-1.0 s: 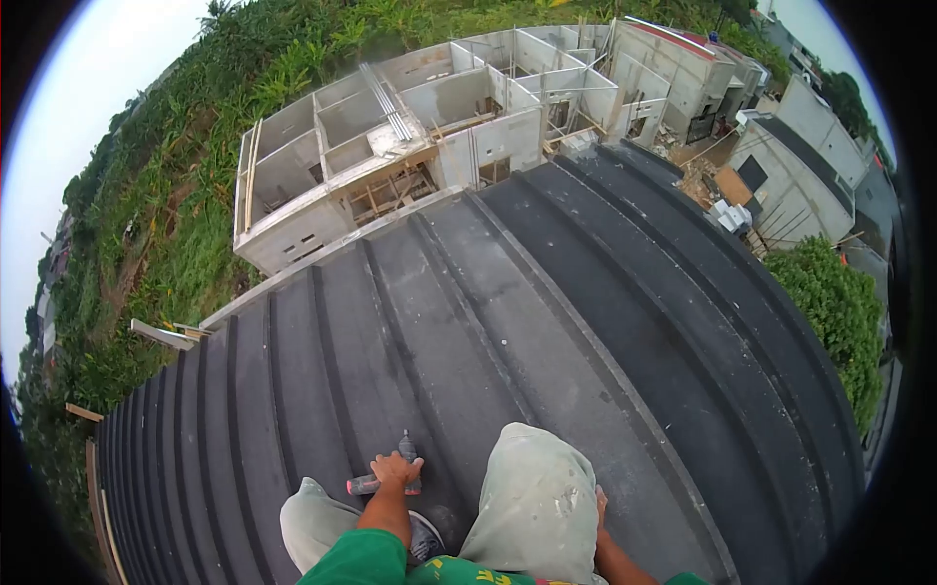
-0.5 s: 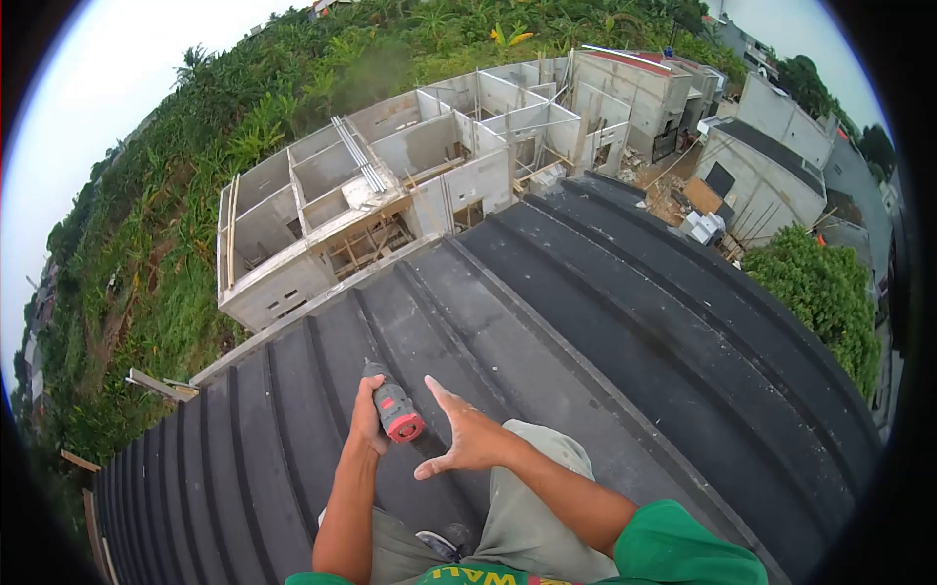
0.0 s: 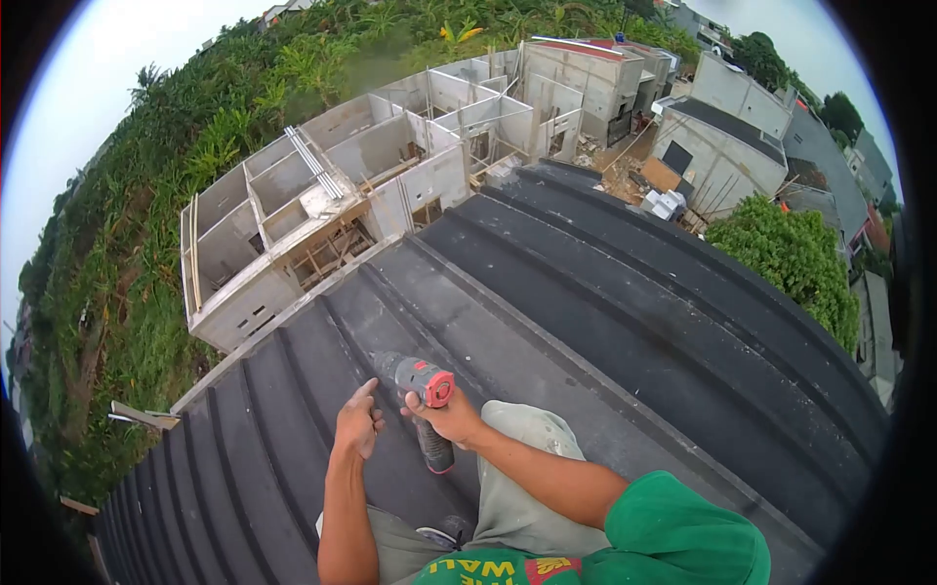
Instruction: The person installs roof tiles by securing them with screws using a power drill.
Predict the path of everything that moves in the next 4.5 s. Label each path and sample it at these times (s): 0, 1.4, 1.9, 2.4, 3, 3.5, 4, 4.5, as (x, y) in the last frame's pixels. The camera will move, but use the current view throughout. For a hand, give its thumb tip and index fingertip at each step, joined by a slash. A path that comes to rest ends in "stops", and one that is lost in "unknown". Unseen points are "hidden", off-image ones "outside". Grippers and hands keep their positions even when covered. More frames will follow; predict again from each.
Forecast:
gray and red cordless drill: (419, 386) (416, 397) (421, 396) (419, 395) (421, 425) (647, 466) (662, 496) (664, 497)
brass-colored screw: hidden (334, 378) (322, 370) (314, 372) (308, 379) (348, 368) (370, 371) (376, 372)
left hand: (368, 393)/(379, 383) (308, 369)/(316, 361) (320, 369)/(331, 362) (321, 375)/(335, 365) (296, 374)/(307, 363) (357, 371)/(364, 367) (383, 374)/(381, 366) (389, 379)/(387, 372)
right hand: (406, 399)/(408, 385) (404, 416)/(400, 398) (406, 417)/(403, 397) (404, 415)/(401, 399) (428, 461)/(409, 388) (649, 487)/(647, 443) (668, 503)/(656, 481) (667, 509)/(668, 481)

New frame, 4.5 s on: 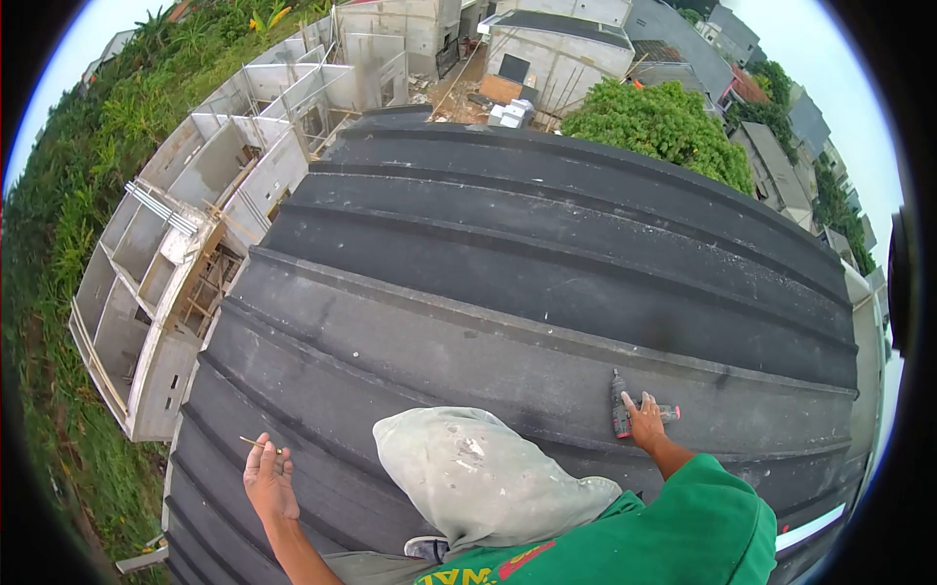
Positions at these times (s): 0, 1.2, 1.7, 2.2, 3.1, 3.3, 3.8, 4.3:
gray and red cordless drill: (627, 411) (622, 404) (598, 412) (781, 504) hidden hidden hidden hidden
brass-colored screw: (253, 442) (285, 412) (219, 408) (178, 514) hidden hidden hidden hidden
left hand: (267, 444)/(265, 434) (299, 414)/(300, 409) (226, 413)/(230, 406) outside unknown
right hand: (636, 420)/(623, 394) (626, 425)/(623, 378) (598, 434)/(605, 388) (778, 532)/(778, 472) unknown

